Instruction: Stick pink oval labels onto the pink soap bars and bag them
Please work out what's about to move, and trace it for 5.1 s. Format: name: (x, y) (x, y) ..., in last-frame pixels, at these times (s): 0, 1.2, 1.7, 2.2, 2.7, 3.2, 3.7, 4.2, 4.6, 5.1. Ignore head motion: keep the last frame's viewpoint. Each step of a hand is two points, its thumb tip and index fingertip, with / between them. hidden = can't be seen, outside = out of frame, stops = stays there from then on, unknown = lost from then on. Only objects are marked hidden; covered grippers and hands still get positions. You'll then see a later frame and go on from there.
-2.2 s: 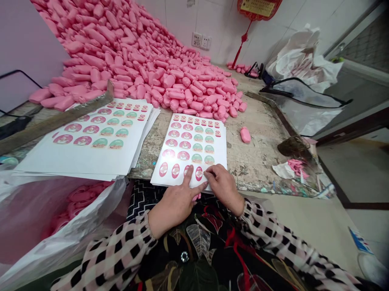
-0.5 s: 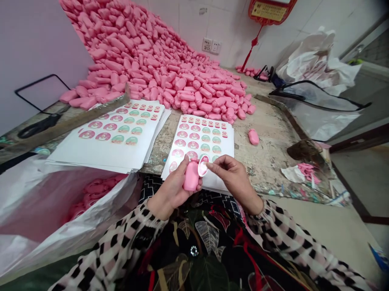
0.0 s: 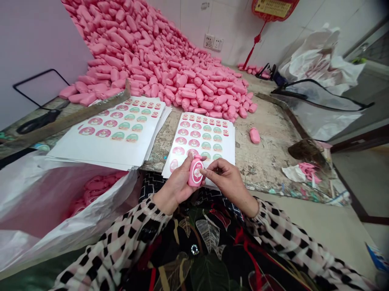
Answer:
pink soap bar: (196, 173) (203, 179) hidden hidden hidden hidden hidden hidden hidden hidden
pink soap bar: (255, 136) (255, 136) (256, 133) (246, 138) (183, 173) (195, 187) (199, 186) stops
pink oval label: (198, 171) (204, 180) hidden hidden hidden hidden hidden hidden hidden hidden
left hand: (193, 153)/(206, 157) (208, 161)/(211, 167) unknown
right hand: (204, 170)/(208, 174) (205, 167)/(210, 169) (250, 136)/(252, 136) (247, 138)/(248, 138) (213, 167)/(207, 162) (211, 158)/(210, 158) (209, 161)/(207, 162) (213, 160)/(211, 161) (213, 161)/(211, 162) (207, 163)/(206, 165)

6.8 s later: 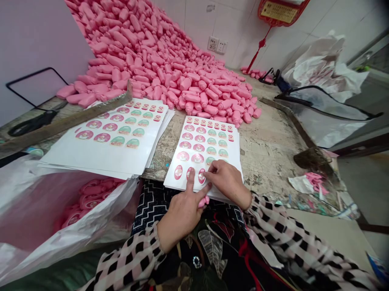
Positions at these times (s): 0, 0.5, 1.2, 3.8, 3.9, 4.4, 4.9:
pink soap bar: (204, 201) (204, 201) (186, 191) hidden hidden hidden hidden
pink soap bar: hidden hidden hidden (252, 117) (249, 125) (191, 210) (189, 197)
pink oval label: (202, 176) (205, 172) (211, 164) hidden hidden hidden hidden
left hand: (202, 205)/(212, 180) (202, 207)/(211, 183) (186, 174)/(199, 176) (109, 183)/(110, 167) (137, 185)/(138, 169) (207, 212)/(204, 203) (189, 202)/(194, 182)
right hand: (205, 172)/(211, 176) (208, 169)/(214, 172) (216, 164)/(219, 168) (243, 118)/(246, 119) (239, 125)/(241, 126) (198, 184)/(199, 186) (199, 171)/(198, 171)

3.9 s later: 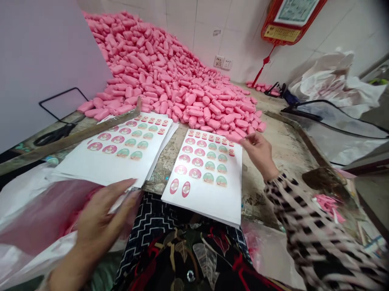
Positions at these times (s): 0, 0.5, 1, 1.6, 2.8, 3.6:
pink soap bar: (250, 141) (185, 231) (186, 215) (185, 215) (186, 217) (166, 209)
pink oval label: (186, 189) (186, 189) (186, 189) (186, 189) (185, 189) (192, 181)
left hand: (134, 200)/(136, 184) (201, 235)/(199, 224) (186, 220)/(192, 198) (186, 218)/(195, 199) (187, 215)/(196, 196) (167, 189)/(180, 190)
right hand: (240, 142)/(242, 142) (193, 204)/(194, 205) (197, 187)/(197, 187) (196, 188)/(197, 190) (189, 184)/(195, 187) (196, 181)/(203, 184)

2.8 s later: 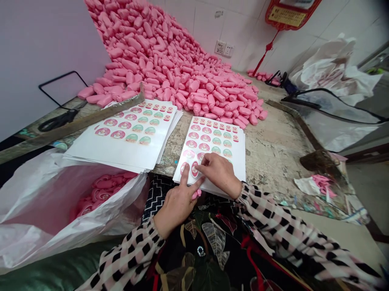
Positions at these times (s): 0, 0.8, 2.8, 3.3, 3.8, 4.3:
pink soap bar: (196, 194) (181, 185) hidden hidden hidden hidden
pink soap bar: hidden hidden (246, 122) (241, 122) (244, 128) (163, 183)
pink oval label: (195, 169) (203, 160) hidden hidden hidden hidden
left hand: (197, 193)/(205, 176) (181, 167)/(192, 169) unknown
right hand: (198, 165)/(204, 168) (206, 160)/(212, 164) (245, 124)/(243, 125) (237, 122)/(240, 125) (245, 129)/(247, 126) (198, 179)/(198, 166)

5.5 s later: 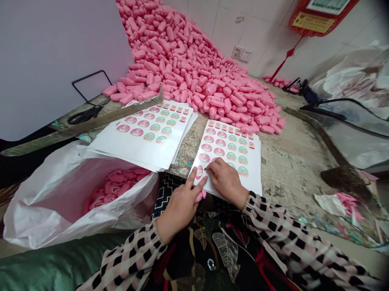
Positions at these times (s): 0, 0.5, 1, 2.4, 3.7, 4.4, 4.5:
pink soap bar: (201, 195) (201, 195) (201, 196) (201, 196) (194, 184) (196, 186) (197, 187)
pink oval label: (199, 172) (199, 172) (199, 172) (199, 172) (197, 183) (196, 188) (196, 189)
left hand: (197, 197)/(207, 179) (197, 197)/(207, 178) (197, 197)/(208, 179) (197, 197)/(208, 179) (190, 163)/(203, 170) (191, 164)/(203, 175) (191, 164)/(204, 176)
right hand: (209, 169)/(209, 171) (208, 172)/(208, 174) (210, 173)/(209, 174) (203, 170)/(207, 171) (202, 182)/(209, 182) (204, 185)/(210, 179) (204, 185)/(210, 177)

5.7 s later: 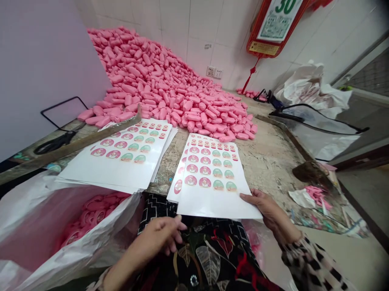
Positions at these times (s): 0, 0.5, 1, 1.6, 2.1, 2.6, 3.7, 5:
pink soap bar: hidden hidden hidden hidden (226, 136) (228, 136) (226, 178) (236, 174)
white sticker sheet: (213, 174) (208, 182) (167, 173) (124, 151) stops
small thin peeling blade: (242, 192) (240, 206) hidden hidden hidden hidden (228, 173) (237, 165)
left hand: (182, 215)/(185, 227) (182, 202)/(186, 230) (149, 193)/(146, 204) (106, 181)/(106, 184) (101, 177)/(97, 178) (97, 189)/(94, 190) (229, 174)/(226, 172) (235, 185)/(237, 173)
right hand: (241, 194)/(241, 190) (228, 213)/(219, 203) (202, 195)/(202, 196) (155, 159)/(157, 162) (200, 161)/(196, 161) (228, 141)/(224, 137) (233, 176)/(227, 171) (239, 164)/(238, 166)

